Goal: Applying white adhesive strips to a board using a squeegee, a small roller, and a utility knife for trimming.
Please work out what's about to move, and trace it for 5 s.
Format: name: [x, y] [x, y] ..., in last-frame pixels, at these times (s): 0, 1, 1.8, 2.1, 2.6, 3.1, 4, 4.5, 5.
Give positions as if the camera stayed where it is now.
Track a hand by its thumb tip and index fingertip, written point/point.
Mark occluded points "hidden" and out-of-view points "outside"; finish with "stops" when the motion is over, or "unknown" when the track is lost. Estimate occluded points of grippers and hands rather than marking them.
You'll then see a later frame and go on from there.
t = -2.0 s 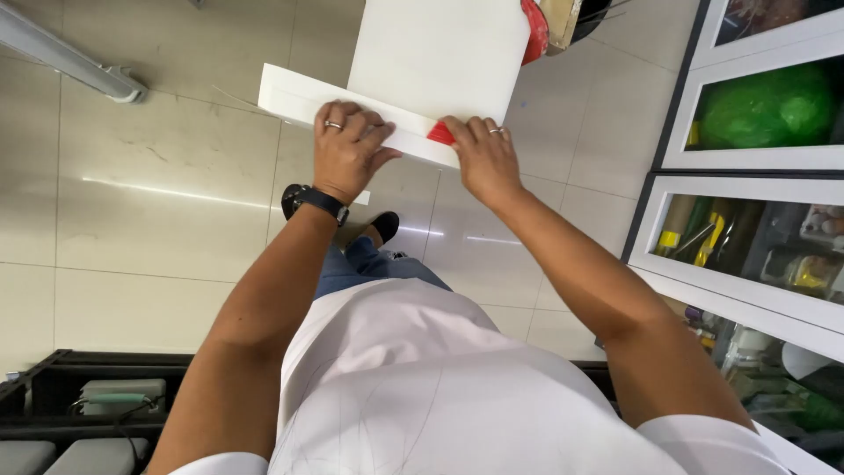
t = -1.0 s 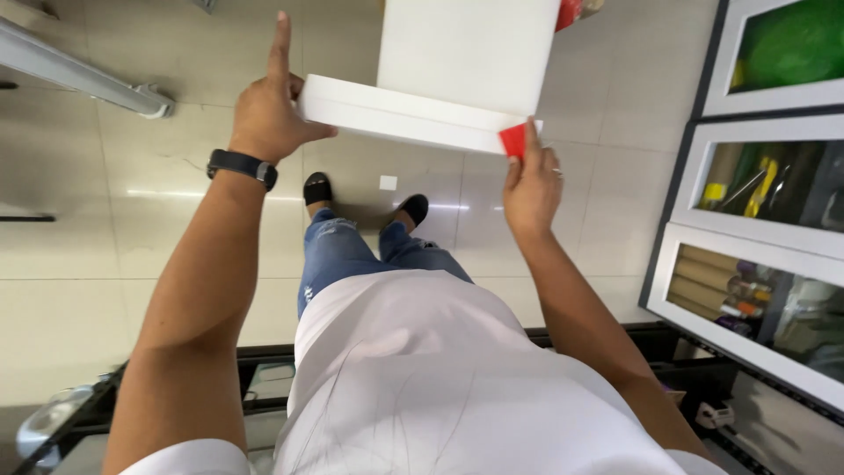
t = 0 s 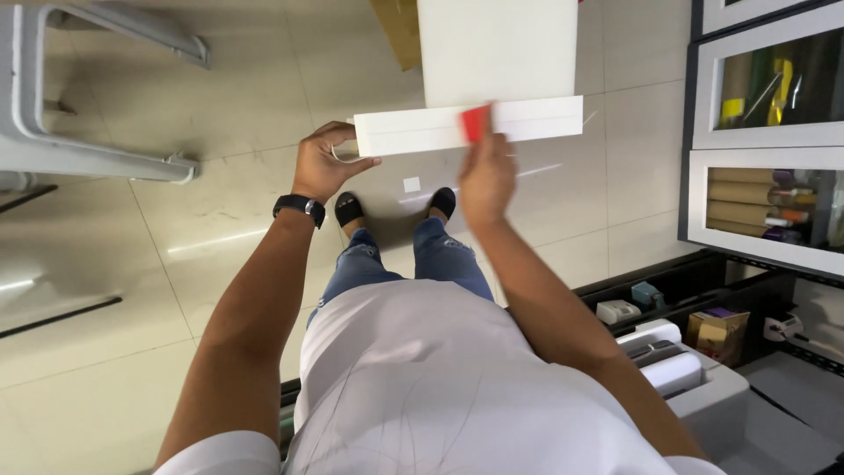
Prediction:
white paper-covered box tray: [455, 127] [519, 120] [505, 123] [496, 122] [488, 123] [478, 128] [469, 129] [482, 130] [496, 128]
red plastic squeegee: [475, 123] [459, 124] [421, 130] [613, 127] [607, 112] [531, 127] [586, 104] [538, 111] [585, 120]
left hand: [380, 161]/[370, 136] [433, 150]/[423, 134] [419, 151]/[407, 133] [411, 155]/[402, 131] [400, 159]/[393, 138] [389, 158]/[380, 137] [382, 160]/[378, 135] [409, 159]/[361, 68] [497, 152]/[502, 134]
right hand: [475, 145]/[489, 114] [465, 149]/[471, 113] [433, 153]/[431, 114] [606, 148]/[640, 117] [603, 130]/[634, 103] [533, 148]/[539, 132] [590, 131]/[609, 92] [537, 133]/[560, 100] [587, 141]/[601, 112]

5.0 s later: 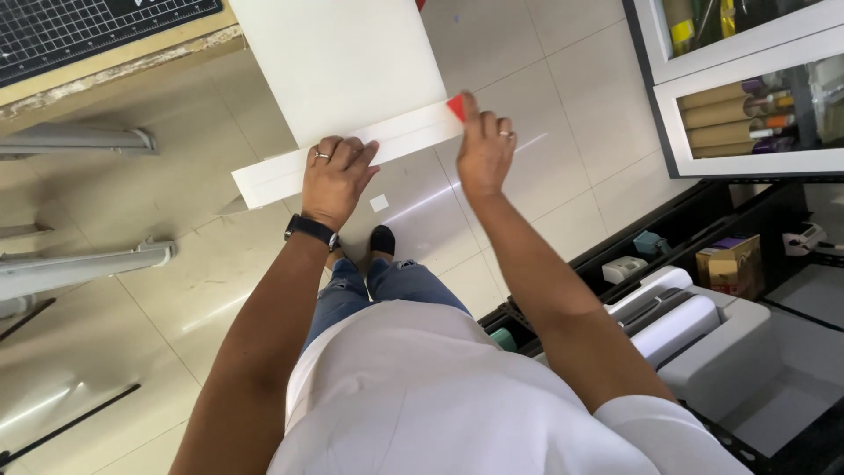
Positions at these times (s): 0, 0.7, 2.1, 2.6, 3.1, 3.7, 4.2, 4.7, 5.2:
white paper-covered box tray: [367, 142] [371, 143] [371, 141] [370, 140] [365, 138] [360, 142] [341, 150] [353, 150] [367, 146]
red plastic squeegee: [456, 107] [461, 96] [445, 118] [466, 105] [442, 118] [424, 71] [377, 38] stops
left hand: [378, 164]/[375, 146] [376, 163]/[370, 146] [376, 164]/[372, 145] [375, 164]/[370, 144] [376, 163]/[371, 146] [366, 166]/[363, 147] [261, 227]/[228, 217] [349, 170]/[346, 148] [351, 163]/[346, 156]
right hand: [469, 126]/[466, 96] [475, 114]/[469, 87] [479, 120]/[457, 112] [483, 114]/[481, 100] [458, 136]/[456, 119] [438, 85]/[433, 55] [402, 135]/[398, 107] [404, 151]/[395, 168] [385, 189]/[372, 211]

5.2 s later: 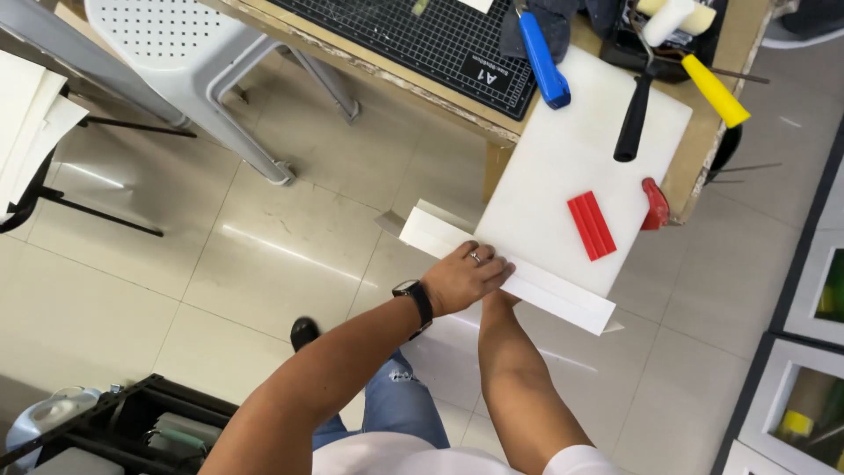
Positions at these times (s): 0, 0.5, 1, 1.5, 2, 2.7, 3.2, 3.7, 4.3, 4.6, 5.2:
white paper-covered box tray: [512, 274] [470, 335] [274, 278] outside outside outside outside outside hidden hidden hidden
white paper-covered box tray: hidden hidden outside outside outside outside outside outside [305, 93] [430, 266] [489, 257]
left hand: [501, 280]/[502, 273] [438, 342]/[458, 329] [161, 306]/[171, 267] [59, 54]/[65, 25] outside outside outside outside [194, 195]/[235, 161] [317, 297]/[352, 281] [563, 296]/[502, 278]
right hand: [486, 309]/[456, 310] [477, 349]/[442, 345] [333, 273]/[301, 287] [130, 41]/[159, 29] outside outside outside outside [277, 85]/[273, 61] [445, 277]/[447, 255] [575, 296]/[570, 282]

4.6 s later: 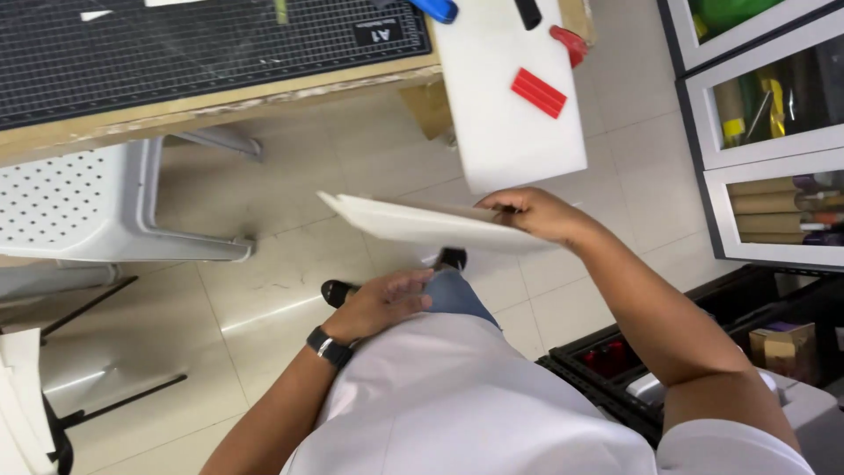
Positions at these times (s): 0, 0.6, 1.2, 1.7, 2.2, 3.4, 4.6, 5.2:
white paper-covered box tray: [442, 224] [474, 184] [489, 191] [499, 194] [501, 198] [493, 202] [497, 188] [497, 192]
left hand: [427, 301]/[431, 274] [576, 167]/[515, 189] [560, 152]/[515, 175] [578, 138]/[546, 153] [585, 142]/[541, 173] [571, 145]/[532, 177] [578, 145]/[536, 177] [573, 159]/[535, 178]
right hand: [492, 218]/[478, 202] [570, 160]/[560, 154] [589, 5]/[586, 3] outside outside outside outside outside

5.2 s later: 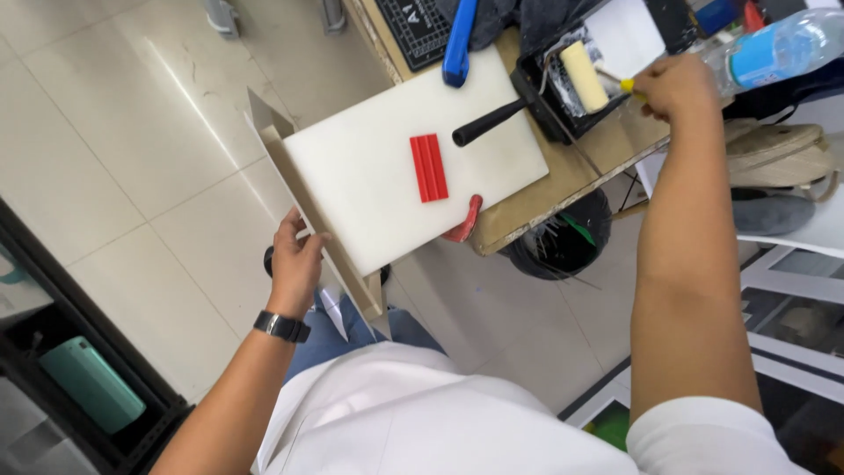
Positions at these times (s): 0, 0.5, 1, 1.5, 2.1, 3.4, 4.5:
white paper-covered box tray: [316, 224] [305, 233] [296, 221] [296, 220] [294, 220] [286, 218] [304, 219]
yellow-handled small roller: [628, 84] [401, 224] [365, 342] [363, 341] [366, 354] [312, 271] [261, 205]
left hand: [321, 234]/[297, 207] [304, 222]/[302, 219] [298, 219]/[300, 220] [297, 219]/[299, 220] [291, 219]/[298, 218] [284, 218]/[296, 219] [302, 223]/[311, 228]
right hand: [639, 84]/[637, 90] [420, 250]/[412, 225] [386, 363]/[376, 343] [381, 363]/[372, 342] [384, 377]/[377, 357] [332, 298]/[322, 272] [283, 233]/[278, 205]

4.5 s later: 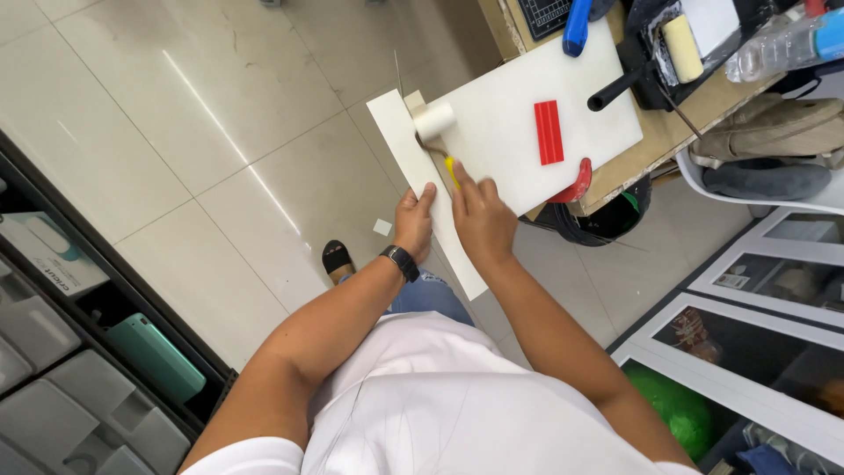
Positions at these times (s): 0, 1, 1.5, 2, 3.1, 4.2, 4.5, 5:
yellow-handled small roller: [450, 164] [438, 130] [471, 142] [469, 168] [460, 156] [494, 222] [528, 294] [533, 294]
right hand: [458, 191]/[457, 165] [447, 162]/[446, 131] [473, 179]/[480, 162] [478, 189]/[476, 173] [467, 178]/[468, 150] [499, 250]/[503, 221] [534, 321]/[538, 295] [536, 319]/[540, 293]

